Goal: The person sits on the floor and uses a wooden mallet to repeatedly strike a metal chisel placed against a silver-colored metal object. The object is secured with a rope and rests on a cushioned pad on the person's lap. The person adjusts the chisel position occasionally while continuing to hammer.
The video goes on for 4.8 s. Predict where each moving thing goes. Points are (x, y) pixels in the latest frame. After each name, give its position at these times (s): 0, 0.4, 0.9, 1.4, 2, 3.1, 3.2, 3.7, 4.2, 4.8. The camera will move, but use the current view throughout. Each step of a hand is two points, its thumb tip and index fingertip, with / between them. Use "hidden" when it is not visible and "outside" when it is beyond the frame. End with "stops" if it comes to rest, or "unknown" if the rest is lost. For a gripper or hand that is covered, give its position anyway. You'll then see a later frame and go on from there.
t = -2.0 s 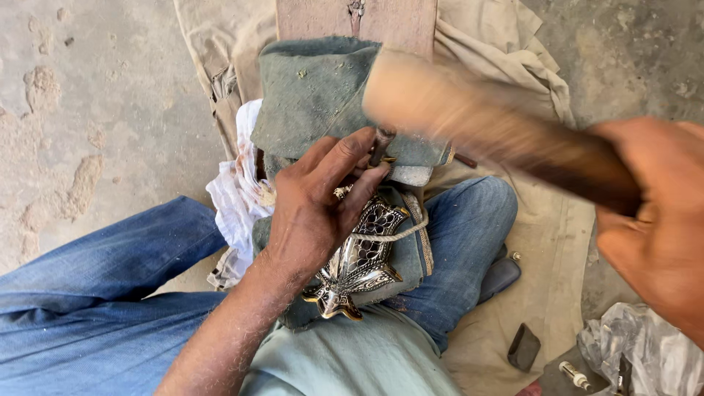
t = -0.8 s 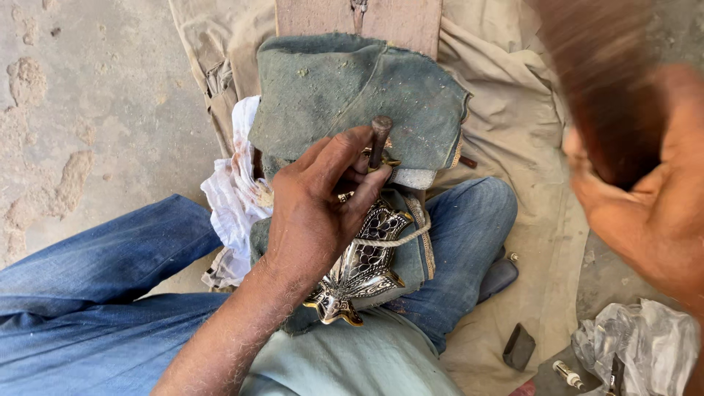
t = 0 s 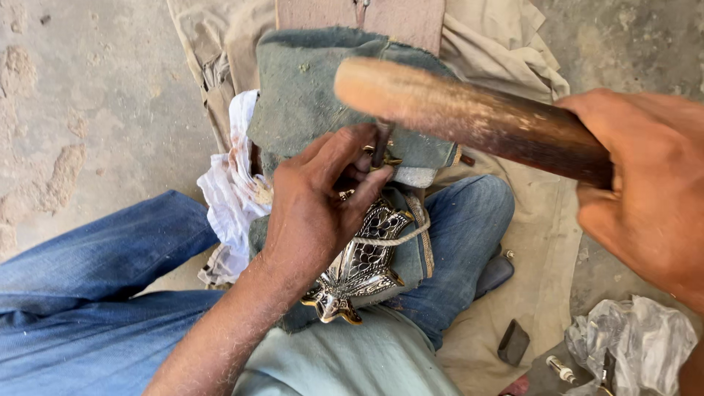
wooden mallet stick: (484, 121) (465, 112) (458, 120) (526, 61) (481, 70) (678, 63) (503, 76) (522, 116) (696, 68) (531, 115)
right hand: (570, 164)/(556, 110) (549, 145)/(550, 87) (556, 153)/(548, 104) (555, 148)/(552, 76) (555, 152)/(529, 99) (569, 102)/(573, 65) (571, 129)/(572, 93) (627, 165)/(595, 120) (617, 140)/(631, 79) (623, 166)/(623, 116)

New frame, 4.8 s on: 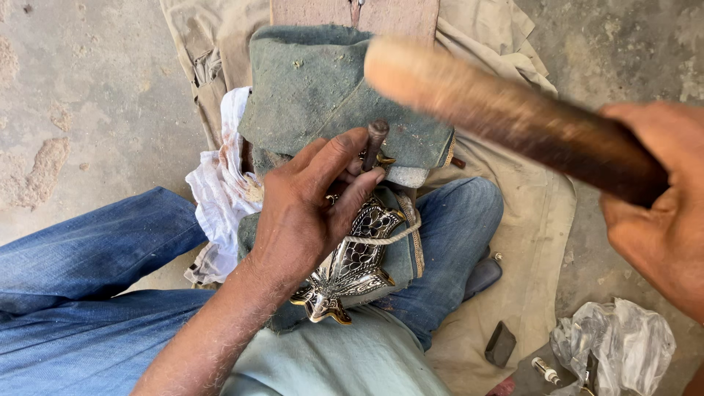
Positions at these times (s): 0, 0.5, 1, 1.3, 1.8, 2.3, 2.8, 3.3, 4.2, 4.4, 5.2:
wooden mallet stick: (519, 121) (502, 168) (475, 261) (468, 253) (482, 253) (677, 73) (556, 24) (468, 70) (561, 84) (629, 66) (530, 110)
metal chisel: (373, 145) (318, 184) (272, 216) (297, 181) (372, 153) (342, 136) (368, 134) (381, 137) (386, 143) stops
left hand: (378, 178)/(372, 131) (363, 230)/(393, 192) (295, 236)/(277, 212) (325, 208)/(311, 183) (378, 188)/(372, 138) (367, 163)/(339, 138) (380, 169)/(361, 119) (385, 177)/(377, 124) (381, 183)/(384, 125) (382, 183)/(386, 127) (379, 182)/(393, 126)
right hand: (602, 172)/(604, 126) (546, 234)/(562, 199) (440, 290)/(452, 272) (438, 285)/(448, 269) (442, 283)/(457, 264) (543, 206)/(567, 178) (567, 118)/(559, 59) (549, 138)/(531, 99) (613, 181)/(579, 141) (595, 174)/(591, 140) (584, 169)/(594, 130)

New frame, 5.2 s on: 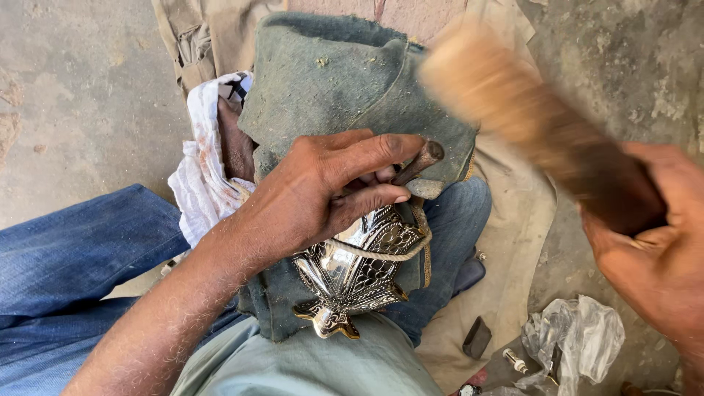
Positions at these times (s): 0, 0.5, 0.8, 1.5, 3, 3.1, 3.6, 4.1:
wooden mallet stick: (544, 132) (611, 108) (601, 143) (615, 155) (566, 178) (537, 188) (624, 153) (691, 136)
metal chisel: (418, 164) (414, 163) (417, 159) (429, 162) (424, 157) (416, 160) (434, 158) (435, 158)
left hand: (406, 200)/(428, 143) (407, 201)/(418, 154) (411, 195)/(417, 151) (417, 197)/(439, 141) (415, 184)/(425, 149) (419, 186)/(423, 153) (420, 188)/(434, 142) (419, 183)/(437, 141)
right hand: (591, 195)/(606, 160) (604, 217)/(621, 186) (627, 225)/(628, 199) (595, 240)/(613, 226) (596, 264)/(629, 248) (594, 260)/(637, 241) (571, 253)/(620, 232) (567, 249)/(613, 226)

